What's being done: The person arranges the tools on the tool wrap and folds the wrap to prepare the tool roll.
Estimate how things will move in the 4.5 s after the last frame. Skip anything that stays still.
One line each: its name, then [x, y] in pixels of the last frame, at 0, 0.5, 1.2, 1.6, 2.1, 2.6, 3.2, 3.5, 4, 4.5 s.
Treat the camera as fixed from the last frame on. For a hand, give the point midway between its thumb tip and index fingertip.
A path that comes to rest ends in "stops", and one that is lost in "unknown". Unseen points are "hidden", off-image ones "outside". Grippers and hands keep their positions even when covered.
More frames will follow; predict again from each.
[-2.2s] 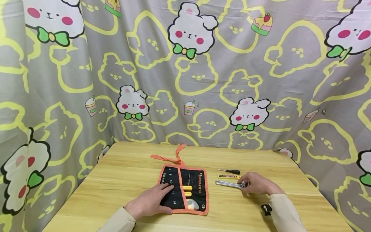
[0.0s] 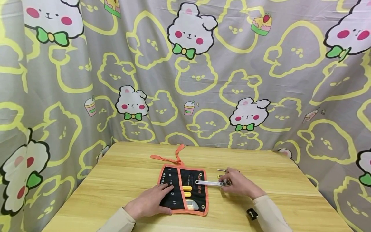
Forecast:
silver adjustable wrench: [213, 183] [209, 185] [204, 185] [201, 184] [200, 184] [199, 184] [198, 184] [197, 183] [195, 184] [193, 184]
right hand: [221, 187] [216, 188] [210, 188] [207, 187] [207, 187] [207, 187] [210, 185] [209, 185] [205, 184] [202, 184]

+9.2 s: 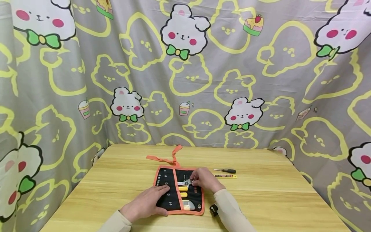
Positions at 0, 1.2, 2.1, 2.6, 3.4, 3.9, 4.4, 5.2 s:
right hand: [191, 184] [190, 184] [187, 185] [186, 184] [186, 183] [190, 182] [205, 179] [230, 173]

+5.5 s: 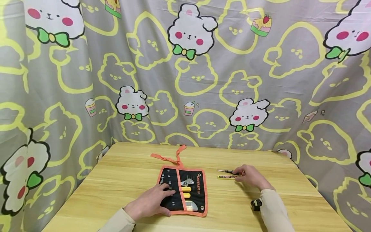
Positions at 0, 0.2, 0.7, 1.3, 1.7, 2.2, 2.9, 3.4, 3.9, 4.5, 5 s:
yellow utility knife: [229, 177] [229, 176] [228, 178] [227, 178] [219, 173] [205, 170] [192, 175] [190, 176] [190, 176] stops
right hand: [235, 179] [234, 180] [235, 183] [234, 183] [226, 177] [212, 173] [197, 176] [195, 179] [194, 179] [193, 177] [192, 178]

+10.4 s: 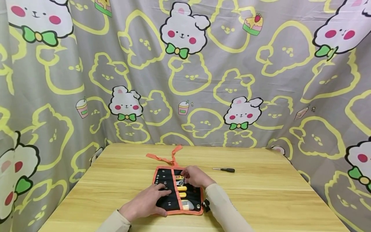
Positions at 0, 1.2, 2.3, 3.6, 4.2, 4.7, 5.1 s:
right hand: [183, 180] [182, 181] [198, 177] [221, 170] [228, 171] [229, 173] [230, 173]

